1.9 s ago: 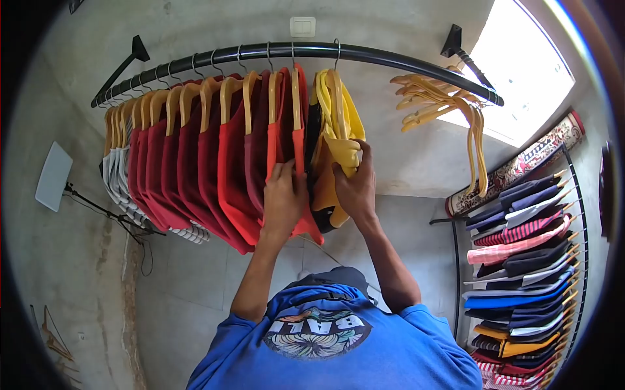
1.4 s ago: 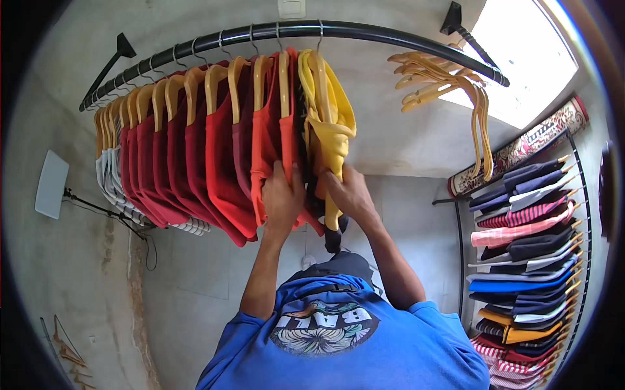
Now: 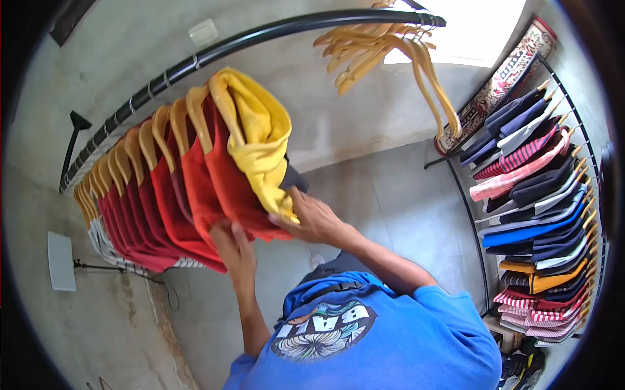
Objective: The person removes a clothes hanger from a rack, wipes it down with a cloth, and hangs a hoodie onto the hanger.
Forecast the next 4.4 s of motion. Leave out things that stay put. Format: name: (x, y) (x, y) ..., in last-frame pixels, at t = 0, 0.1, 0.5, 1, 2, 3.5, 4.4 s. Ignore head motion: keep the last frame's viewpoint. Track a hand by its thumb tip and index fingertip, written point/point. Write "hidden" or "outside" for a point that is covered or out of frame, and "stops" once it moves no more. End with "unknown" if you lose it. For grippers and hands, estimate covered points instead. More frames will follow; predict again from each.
wooden clothes hanger: (400, 49) (400, 49) (400, 49) (400, 49) (402, 46) (454, 356) outside
left hand: (233, 224)/(232, 225) (255, 243)/(254, 242) (380, 205)/(360, 172) unknown
right hand: (275, 218)/(291, 198) (312, 221)/(321, 198) (386, 201)/(401, 167) (377, 197)/(390, 167) (437, 116)/(440, 114) (401, 363)/(395, 372) outside

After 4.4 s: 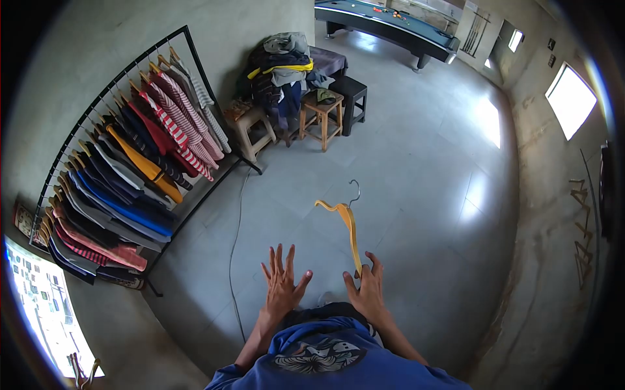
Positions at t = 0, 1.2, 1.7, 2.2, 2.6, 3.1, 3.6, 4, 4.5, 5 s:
wooden clothes hanger: (346, 214) (340, 65) (328, 47) (322, 45) (310, 55) (294, 68) (281, 48) (244, 71) (229, 56) (219, 99)
grey and green cloth: (325, 96) (325, 96) (325, 96) (325, 96) (325, 96) (325, 88) (302, 53) (277, 68) (277, 63) (255, 97)
right hand: (346, 276)/(359, 277) (341, 96)/(348, 97) (332, 69)/(336, 68) (318, 61)/(323, 60) (323, 78)/(325, 78) (331, 90)/(329, 86) (298, 50)/(297, 50) (280, 60)/(277, 60) (278, 71)/(278, 77) (252, 93)/(249, 103)

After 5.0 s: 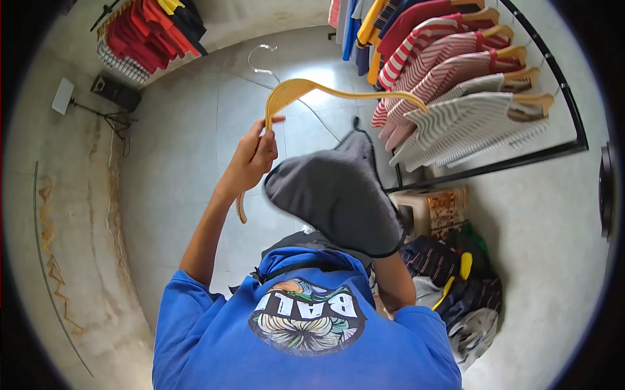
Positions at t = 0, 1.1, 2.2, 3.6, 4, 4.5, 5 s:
wooden clothes hanger: (288, 92) (290, 144) (291, 174) (257, 178) (256, 186) (238, 165) (227, 158)
grey and green cloth: (337, 195) (326, 150) (314, 154) (274, 179) (281, 189) (268, 179) (288, 169)
left hand: (275, 135)/(280, 124) (301, 182)/(295, 172) (283, 202)/(286, 205) (253, 208)/(261, 216) (250, 204)/(258, 207) (234, 188)/(251, 209) (213, 179)/(232, 206)
right hand: (340, 192)/(332, 177) (318, 149)/(304, 137) (309, 141)/(287, 138) (268, 169)/(238, 172) (274, 175)/(250, 176) (249, 190)/(241, 175) (263, 167)/(251, 175)

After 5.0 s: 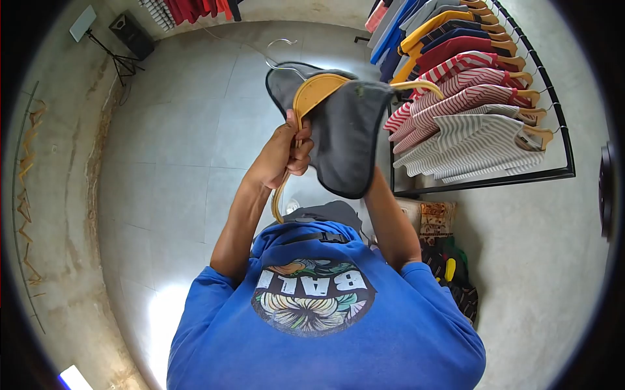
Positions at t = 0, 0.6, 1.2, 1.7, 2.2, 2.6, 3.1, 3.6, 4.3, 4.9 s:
wooden clothes hanger: (314, 91) (303, 85) (307, 103) (311, 109) (322, 91) (315, 93) (318, 111) (335, 109) (363, 94) (345, 75)
grey and green cloth: (344, 129) (317, 95) (293, 95) (308, 107) (334, 96) (317, 92) (348, 97) (379, 88) (426, 75) (428, 69)
left hand: (290, 107)/(299, 140) (292, 109)/(299, 129) (292, 118)/(283, 122) (302, 124)/(290, 126) (305, 103)/(303, 97) (297, 107)/(303, 92) (303, 128)/(305, 116) (326, 123)/(323, 113) (367, 111)/(366, 112) (345, 91)/(343, 93)
right hand: (324, 119)/(308, 123) (318, 84)/(314, 79) (314, 83)/(300, 86) (326, 80)/(314, 84) (353, 75)/(343, 76) (334, 74)/(323, 75) (367, 71)/(357, 71) (418, 73)/(407, 66) (453, 65)/(440, 52) (449, 50)/(429, 41)

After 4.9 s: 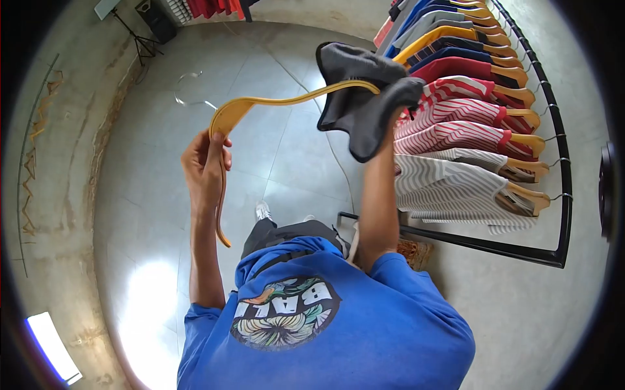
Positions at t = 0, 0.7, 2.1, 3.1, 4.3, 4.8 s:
wooden clothes hanger: (229, 114) (188, 107) (173, 115) (163, 107) (213, 67) (208, 43)
grey and green cloth: (366, 97) (260, 125) (197, 131) (215, 132) (253, 90) (282, 71)
left hand: (221, 134)/(231, 133) (180, 116)/(188, 117) (168, 121)/(177, 123) (153, 116)/(161, 117) (204, 75)/(209, 80) (195, 49)/(200, 52)
right hand: (402, 72)/(373, 61) (259, 120)/(253, 107) (194, 123)/(194, 101) (205, 121)/(207, 103) (255, 86)/(254, 71) (280, 62)/(280, 53)

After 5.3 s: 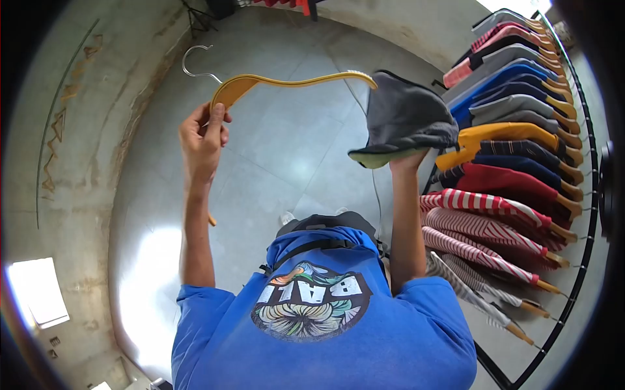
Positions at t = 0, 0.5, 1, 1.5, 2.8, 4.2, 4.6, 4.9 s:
wooden clothes hanger: (232, 90) (281, 99) (241, 93) (231, 97) (159, 152) (168, 157) (164, 151) (159, 155)
grey and green cloth: (402, 119) (267, 100) (252, 118) (228, 128) (188, 184) (195, 195) (203, 206) (220, 219)
left hand: (221, 104)/(230, 108) (275, 122)/(271, 120) (242, 124)/(240, 115) (228, 146)/(227, 133) (157, 169)/(160, 161) (159, 160)/(167, 156) (160, 159)/(167, 158) (148, 160)/(156, 157)
right hand: (430, 120)/(417, 102) (304, 82)/(286, 85) (260, 88)/(247, 93) (226, 111)/(221, 109) (174, 162)/(172, 165) (187, 183)/(184, 181) (195, 187)/(187, 192) (212, 201)/(209, 204)

